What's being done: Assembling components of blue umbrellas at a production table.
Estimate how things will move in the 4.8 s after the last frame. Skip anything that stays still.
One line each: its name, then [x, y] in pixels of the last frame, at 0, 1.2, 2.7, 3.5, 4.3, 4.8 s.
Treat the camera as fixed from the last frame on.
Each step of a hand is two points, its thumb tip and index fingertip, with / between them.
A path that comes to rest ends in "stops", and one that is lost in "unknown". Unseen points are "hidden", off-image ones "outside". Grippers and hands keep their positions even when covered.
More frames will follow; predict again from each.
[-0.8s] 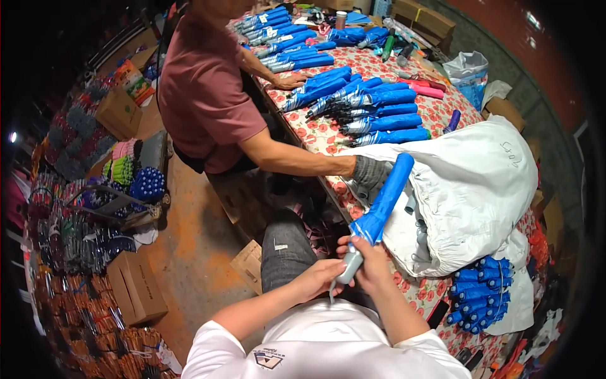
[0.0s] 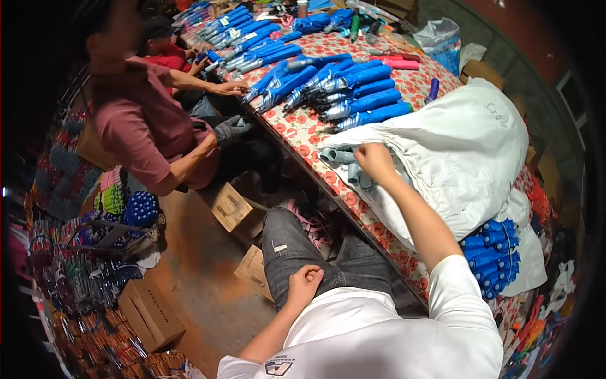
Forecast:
blue folded umbrella with silver trim: hidden hidden hidden [497, 239] [523, 247] [482, 226]
grey plastic umbrella handle: hidden [325, 258] [324, 262] [331, 261] [326, 257] [360, 260]
left hand: [321, 274]/[319, 272] [335, 267]/[337, 257] [334, 272]/[335, 262] [339, 268]/[338, 261] [337, 268]/[337, 261] [369, 258]/[364, 253]
right hand: [354, 157]/[358, 152] [499, 252]/[503, 246] [494, 256]/[496, 244] [497, 253]/[496, 249] [517, 238]/[530, 236] [483, 225]/[487, 217]

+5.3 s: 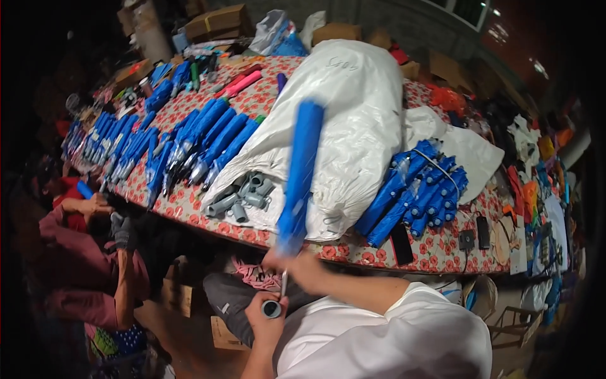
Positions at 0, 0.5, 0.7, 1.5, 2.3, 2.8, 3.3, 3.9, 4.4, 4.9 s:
blue folded umbrella with silver trim: [299, 185] [384, 225] [349, 244] [336, 162] [300, 144] [65, 245] outside outside outside outside
grey plastic umbrella handle: [271, 308] [268, 294] [269, 295] [294, 301] [266, 289] [254, 282] [269, 307] [273, 317] [251, 317] [262, 303]
left hand: [284, 301]/[276, 301] [283, 289]/[270, 286] [283, 288]/[271, 285] [308, 311]/[300, 306] [278, 286]/[270, 287] [176, 284]/[213, 283] [192, 351]/[226, 355] [198, 356]/[230, 359] [191, 339]/[229, 349] [220, 335]/[246, 344]
right hand: [275, 261]/[269, 260] [365, 246]/[345, 268] [310, 275]/[311, 287] [270, 258]/[280, 277] [268, 266]/[275, 259] [264, 289]/[260, 266] [253, 291]/[249, 291] [262, 320]/[251, 307] [238, 316]/[224, 302] [258, 316]/[252, 308]

